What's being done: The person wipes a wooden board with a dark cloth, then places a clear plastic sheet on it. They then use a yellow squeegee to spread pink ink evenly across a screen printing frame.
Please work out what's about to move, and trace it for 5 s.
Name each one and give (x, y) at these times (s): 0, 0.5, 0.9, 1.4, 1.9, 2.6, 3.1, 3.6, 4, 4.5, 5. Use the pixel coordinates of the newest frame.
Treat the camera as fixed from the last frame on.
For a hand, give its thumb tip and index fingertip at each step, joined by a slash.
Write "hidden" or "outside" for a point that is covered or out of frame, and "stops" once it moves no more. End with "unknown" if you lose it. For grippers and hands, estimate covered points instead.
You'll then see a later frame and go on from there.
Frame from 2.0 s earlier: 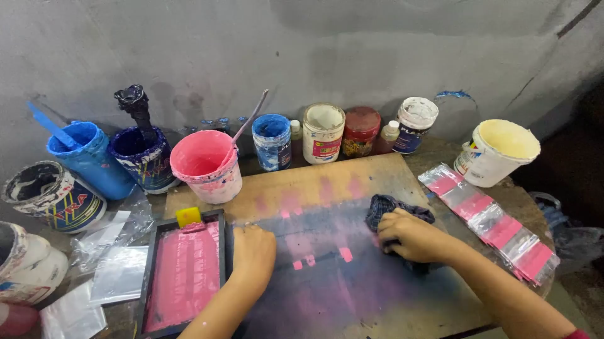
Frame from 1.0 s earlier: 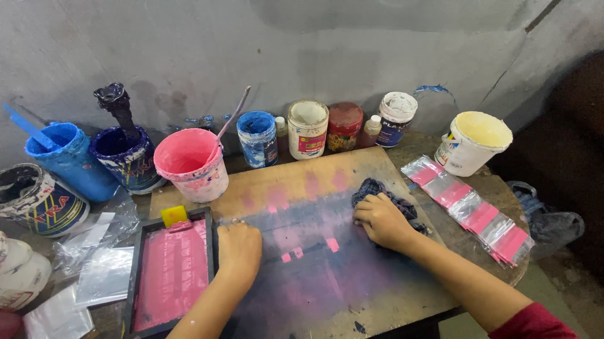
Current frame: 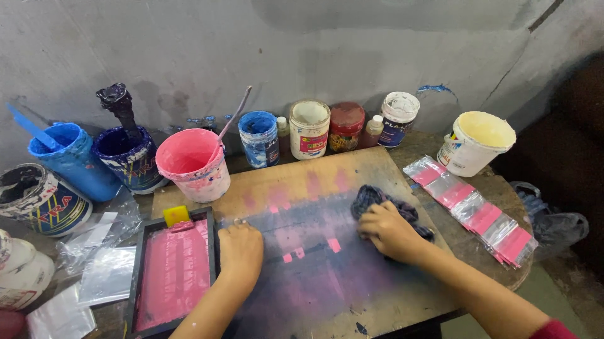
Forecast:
dark plaid cloth: (385, 210) (393, 207) (384, 195) (357, 231) (354, 213) (357, 213) (372, 222) (374, 193) (349, 213) (352, 211) (357, 216)
left hand: (242, 242)/(243, 230) (244, 239)/(245, 234) (246, 239)/(246, 235) (245, 243)/(244, 222) (244, 237)/(245, 237) (244, 240)/(245, 228) (248, 241)/(248, 236) (245, 237)/(245, 233) (245, 236)/(246, 238) (245, 236)/(246, 240) (259, 243)/(276, 224)
right hand: (367, 232)/(363, 237) (370, 226)/(367, 226) (356, 213)/(352, 206) (343, 258)/(331, 259) (339, 236)/(329, 237) (345, 224)/(333, 227) (385, 252)/(350, 253) (365, 221)/(360, 211) (337, 249)/(334, 245) (341, 241)/(330, 236) (349, 244)/(332, 243)

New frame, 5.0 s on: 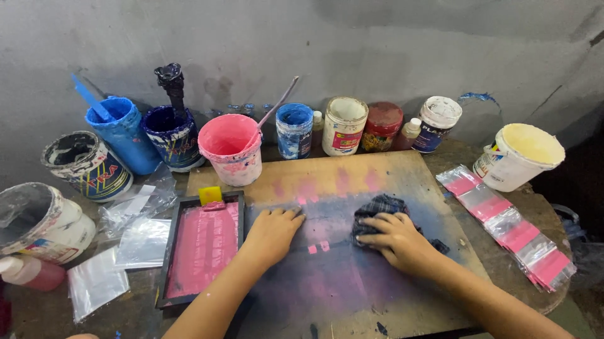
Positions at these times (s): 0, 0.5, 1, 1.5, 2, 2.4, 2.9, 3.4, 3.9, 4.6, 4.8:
dark plaid cloth: (386, 218) (364, 171) (376, 205) (346, 188) (356, 195) (361, 181) (375, 214) (370, 182) (382, 234) (395, 210) (399, 196)
left hand: (285, 231)/(303, 216) (286, 237)/(300, 221) (274, 238)/(301, 221) (285, 229)/(298, 220) (331, 203)/(340, 197) (335, 182)/(340, 166) (347, 223)/(357, 209) (343, 186)/(347, 172) (346, 244)/(359, 232) (365, 202)/(381, 188) (382, 188)/(389, 171)
right hand: (374, 244)/(357, 241) (344, 184)/(337, 181) (364, 228)/(349, 227) (331, 203)/(319, 205) (377, 185)/(372, 174) (388, 177)/(385, 169) (390, 176)/(386, 169) (391, 179)/(387, 167) (396, 174)/(390, 165) (420, 172)/(404, 162) (421, 171)/(408, 163)

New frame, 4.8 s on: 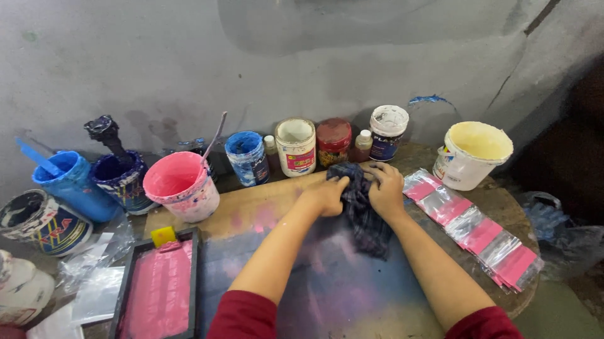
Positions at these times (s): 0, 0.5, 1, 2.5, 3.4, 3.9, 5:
dark plaid cloth: (360, 206) (343, 211) (275, 247) (271, 241) (270, 240) (254, 232) (254, 231)
left hand: (341, 201)/(348, 182) (320, 223)/(327, 205) (249, 268)/(250, 251) (259, 274)/(279, 256) (283, 272)/(287, 278) (277, 251)/(276, 249) (280, 259)/(276, 260)
right hand: (378, 179)/(364, 172) (349, 185)/(338, 173) (326, 221)/(310, 192) (323, 221)/(310, 191) (319, 236)/(299, 203) (314, 259)/(287, 215) (316, 273)/(281, 238)

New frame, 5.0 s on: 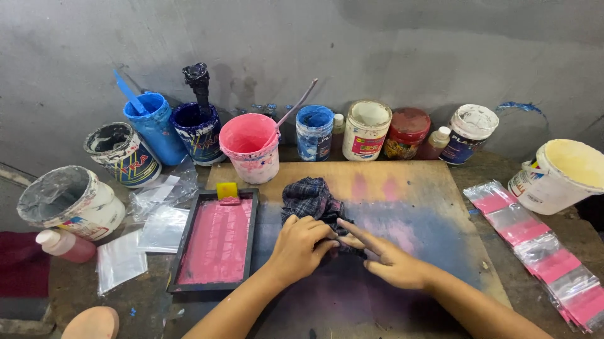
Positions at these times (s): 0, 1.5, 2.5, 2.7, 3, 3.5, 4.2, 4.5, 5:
dark plaid cloth: (314, 209) (321, 225) (308, 220) (315, 196) (304, 177) (312, 251) (313, 187) (307, 207) (299, 218)
left hand: (336, 242)/(330, 242) (304, 229)/(309, 221) (322, 231)/(316, 229) (314, 208)/(314, 191) (314, 184)/(318, 170) (325, 276)/(332, 259) (330, 195)/(331, 186) (321, 213)/(321, 213) (312, 227)/(312, 219)
right hand: (371, 264)/(340, 222) (395, 214)/(381, 182) (405, 204)/(392, 179) (404, 203)/(390, 180) (389, 210)/(373, 198) (382, 222)/(364, 217) (386, 214)/(371, 212) (384, 216)/(369, 214) (376, 224)/(361, 221)

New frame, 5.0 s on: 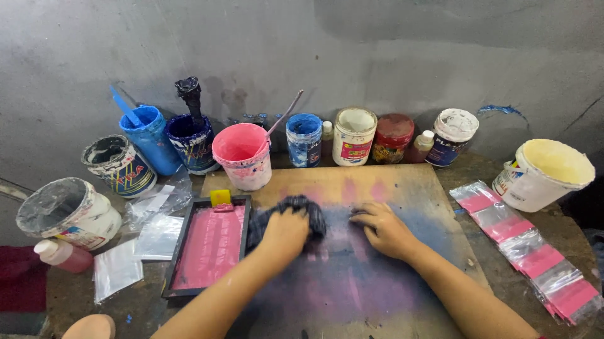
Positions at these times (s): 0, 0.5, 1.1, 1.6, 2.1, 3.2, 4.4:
dark plaid cloth: (291, 221) (289, 208) (300, 255) (309, 198) (307, 256) (287, 202) (319, 200)
left hand: (303, 230)/(303, 222) (301, 215)/(301, 212) (321, 273)/(323, 250) (329, 206)/(327, 195) (323, 280)/(331, 255) (310, 211)/(303, 193) (345, 219)/(341, 196)
right hand: (365, 224)/(351, 222) (372, 220)/(356, 218) (372, 220)/(354, 213) (376, 214)/(360, 206) (375, 218)/(355, 207) (368, 222)/(351, 220) (373, 217)/(357, 212)

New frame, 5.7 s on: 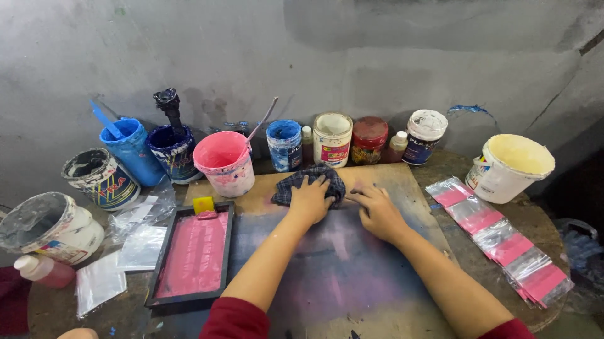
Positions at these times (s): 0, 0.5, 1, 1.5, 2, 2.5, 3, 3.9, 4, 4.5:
dark plaid cloth: (311, 187) (328, 244) (319, 188) (323, 194) (334, 218) (342, 191) (330, 213) (272, 233) (269, 218) (266, 203)
left hand: (331, 197)/(328, 182) (348, 267)/(352, 239) (342, 198)/(336, 181) (346, 206)/(341, 188) (363, 240)/(358, 216) (365, 208)/(363, 190) (359, 232)/(354, 211) (289, 254)/(296, 225) (286, 238)/(291, 213) (282, 218)/(283, 196)
right hand: (362, 205)/(348, 198) (369, 208)/(357, 210) (364, 204)/(352, 204) (375, 193)/(363, 195) (369, 212)/(377, 222) (380, 195)/(367, 195) (361, 212)/(359, 218) (309, 247)/(301, 239) (305, 228)/(296, 225) (302, 214)/(290, 207)

